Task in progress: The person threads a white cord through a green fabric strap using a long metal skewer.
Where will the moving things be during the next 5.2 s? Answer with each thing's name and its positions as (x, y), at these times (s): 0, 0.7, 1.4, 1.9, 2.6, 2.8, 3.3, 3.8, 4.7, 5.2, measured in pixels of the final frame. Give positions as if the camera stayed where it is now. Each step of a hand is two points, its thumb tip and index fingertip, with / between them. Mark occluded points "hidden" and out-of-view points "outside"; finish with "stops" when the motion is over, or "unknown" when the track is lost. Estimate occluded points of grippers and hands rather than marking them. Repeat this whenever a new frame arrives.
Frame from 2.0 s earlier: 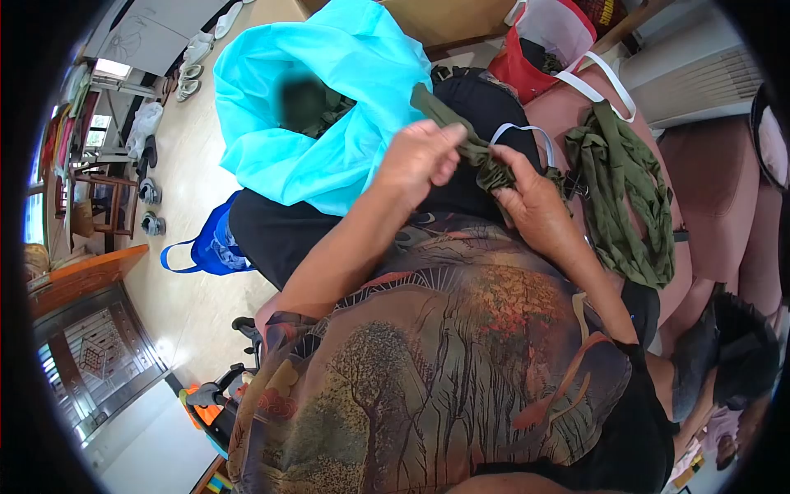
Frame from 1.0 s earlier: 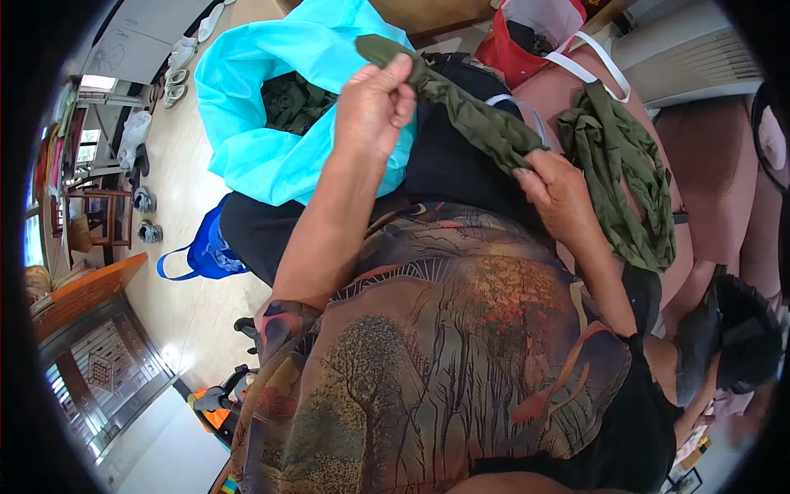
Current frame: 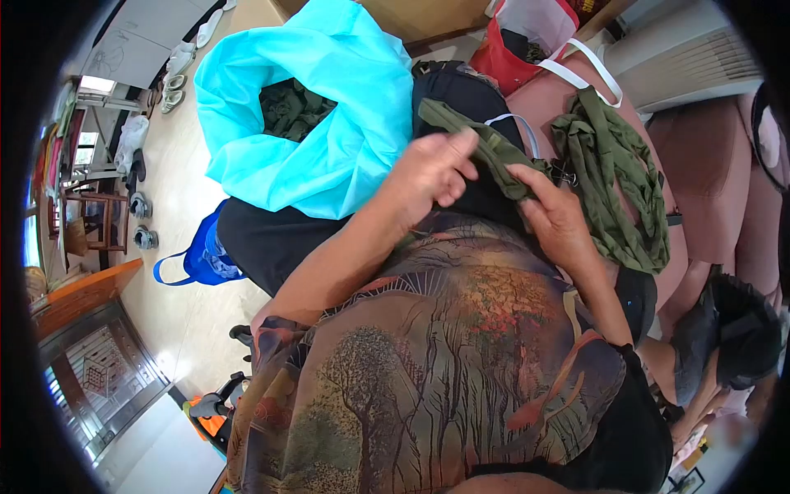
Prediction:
green fabric tube: (491, 148) (500, 147) (479, 167) (477, 175) (491, 171) (488, 175) (491, 178) (508, 163) stops
white elastic cord: (516, 120) (512, 136) (424, 111) (418, 120) (421, 105) (416, 107) (423, 113) (438, 93) stops
left hand: (467, 130)/(469, 160) (509, 166)/(505, 174) (454, 147)/(456, 168) (452, 163)/(457, 158) (484, 160)/(482, 167) (453, 129)/(471, 153) (466, 150)/(470, 161) (503, 148)/(496, 163) (462, 116)/(472, 125) (473, 135)/(470, 138)
right hand: (523, 204)/(512, 169) (527, 200)/(520, 155) (523, 210)/(517, 183) (516, 225)/(510, 191) (525, 224)/(517, 190) (528, 224)/(519, 189) (530, 231)/(523, 196) (529, 222)/(528, 185) (530, 216)/(527, 181) (535, 219)/(532, 185)

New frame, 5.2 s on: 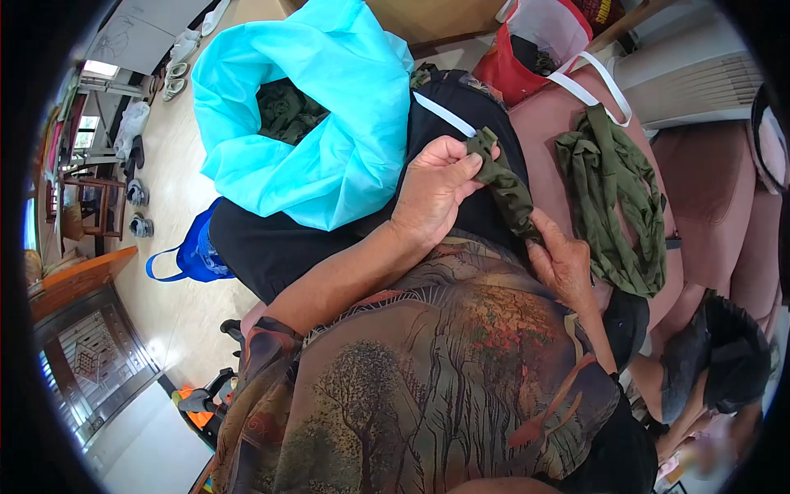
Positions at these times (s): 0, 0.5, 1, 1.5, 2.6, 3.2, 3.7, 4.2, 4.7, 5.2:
green fabric tube: (506, 185) (514, 192) (508, 183) (520, 152) (589, 208) (547, 194) (546, 189) (544, 183) (543, 178) (581, 141)
long metal skewer: hidden (486, 137) (473, 138) (486, 84) (581, 124) (421, 76) (375, 76) (405, 135) (420, 129) (421, 112)
white elastic cord: (444, 115) (449, 119) (451, 126) hidden (564, 222) (515, 151) (484, 134) (479, 167) (541, 192) (525, 135)
left hand: (474, 155)/(471, 159) (490, 169)/(487, 169) (496, 180)/(489, 183) (505, 96)/(511, 107) (587, 101)/(590, 116) (370, 36)/(384, 45) (306, 47)/(321, 47) (376, 95)/(355, 93) (522, 176)/(526, 157) (541, 118)/(536, 117)
right hand: (532, 243)/(532, 209) (528, 243)/(532, 207) (515, 211)/(512, 176) (516, 177)/(521, 134) (578, 212)/(596, 180) (563, 226)/(570, 230) (512, 165)/(514, 161) (499, 150)/(500, 150) (563, 180)/(552, 156) (607, 129)/(585, 119)

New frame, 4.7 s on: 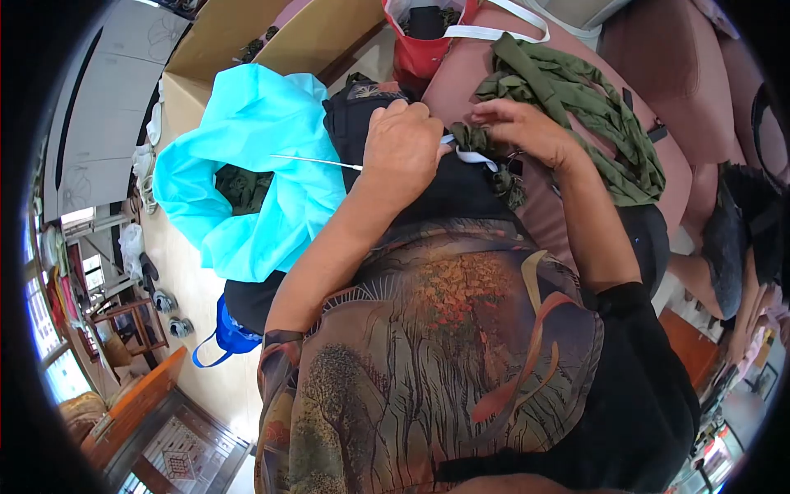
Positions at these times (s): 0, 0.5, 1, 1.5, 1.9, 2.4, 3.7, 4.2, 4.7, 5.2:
green fabric tube: (472, 138) (461, 90) (430, 101) (439, 110) (448, 124) hidden (484, 131) (497, 127) (531, 203) (531, 203)
long metal skewer: (327, 162) (302, 158) (303, 155) (308, 161) hidden hidden (311, 179) (302, 177) (365, 153) (446, 131)
white elastic cord: (469, 156) (408, 119) (448, 141) (425, 135) (407, 131) (370, 139) (464, 141) (453, 148) (479, 206) (523, 240)
left hand: (443, 150)/(436, 131) (410, 96)/(412, 95) (408, 101)/(412, 92) (427, 99)/(419, 117) (406, 139)/(404, 141) (322, 156)/(321, 162) (456, 144)/(454, 153) (424, 155)/(426, 167) (396, 200)/(396, 192) (499, 252)/(498, 245)
right hand: (490, 131)/(473, 112) (483, 64)/(459, 66) (441, 97)/(432, 85) (472, 109)/(455, 87) (445, 131)/(427, 107) (424, 131)/(432, 122) (471, 146)/(472, 123) (480, 151)/(486, 128) (583, 229)/(580, 218) (465, 158)/(437, 185)

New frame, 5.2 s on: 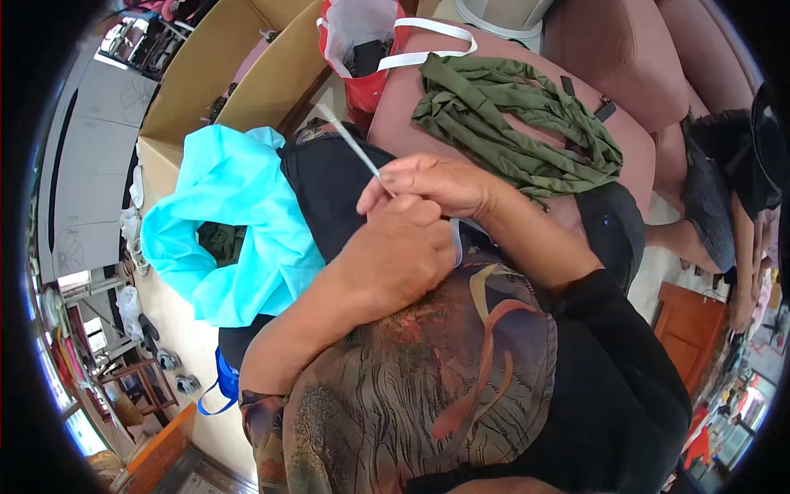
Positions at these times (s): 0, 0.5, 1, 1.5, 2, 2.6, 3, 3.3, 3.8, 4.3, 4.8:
green fabric tube: hidden hidden (476, 85) (299, 100) (247, 176) (240, 175) (247, 169) (269, 161) (336, 159) (352, 141) (366, 142)
long metal skewer: (364, 158) (532, 93) (525, 109) (436, 120) (305, 200) (306, 189) (309, 190) (319, 183) hidden hidden hidden
white elastic cord: (457, 243) (517, 200) (521, 197) (491, 213) hidden hidden hidden hidden hidden hidden hidden
left hand: (435, 258)/(434, 252) (468, 122)/(469, 124) (479, 76)/(479, 80) (241, 119)/(263, 98) (223, 185)/(236, 168) (225, 184)/(234, 169) (237, 181)/(246, 161) (271, 173)/(277, 152) (318, 145)/(341, 141) (390, 173)/(404, 177) (377, 148)/(389, 159)
right hand: (384, 179)/(368, 209) (525, 113)/(512, 124) (528, 139)/(512, 145) (466, 165)/(446, 161) (358, 227)/(340, 222) (351, 216)/(338, 208) (350, 213)/(336, 206) (350, 211)/(335, 187) (387, 202)/(373, 174) (404, 200)/(387, 163) (422, 204)/(407, 160)

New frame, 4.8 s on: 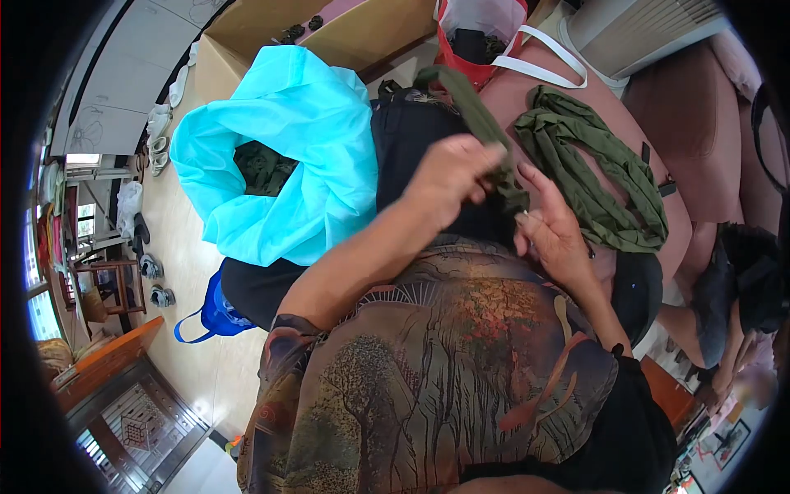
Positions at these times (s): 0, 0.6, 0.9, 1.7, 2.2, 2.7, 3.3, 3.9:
green fabric tube: (488, 136) (500, 128) (485, 143) (464, 134) (463, 130) (559, 132) (420, 137) (439, 160)
white elastic cord: hidden hidden hidden (532, 244) hidden hidden hidden (468, 159)
left hand: (495, 146)/(499, 160) (510, 145)/(511, 156) (481, 115)/(488, 114) (384, 45)/(397, 51) (426, 64)/(447, 72) (530, 168)/(505, 147) (318, 65)/(327, 65) (421, 149)/(422, 170)
right hand: (522, 217)/(520, 170) (526, 207)/(524, 169) (520, 210)/(513, 176) (534, 215)/(533, 206) (504, 164)/(497, 147) (572, 116)/(550, 97) (505, 217)/(495, 216) (474, 220)/(463, 195)

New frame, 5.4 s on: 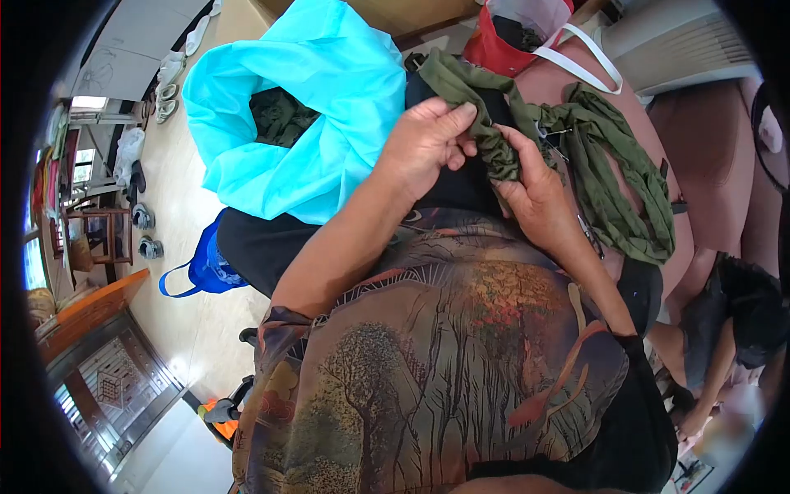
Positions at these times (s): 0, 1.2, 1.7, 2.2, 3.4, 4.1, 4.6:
green fabric tube: (484, 126) (487, 99) (486, 136) (493, 169) (487, 145) (485, 157) (489, 170)
left hand: (472, 106)/(470, 118) (421, 24)/(422, 37) (512, 150)/(514, 147) (524, 91)/(538, 89) (485, 150)/(474, 172) (503, 194)/(494, 201) (498, 206)/(480, 220)
right hand: (501, 182)/(500, 131) (543, 201)/(550, 188) (528, 203)/(523, 190) (570, 238)/(562, 212) (509, 207)/(518, 155) (510, 215)/(501, 173) (509, 225)/(504, 183)

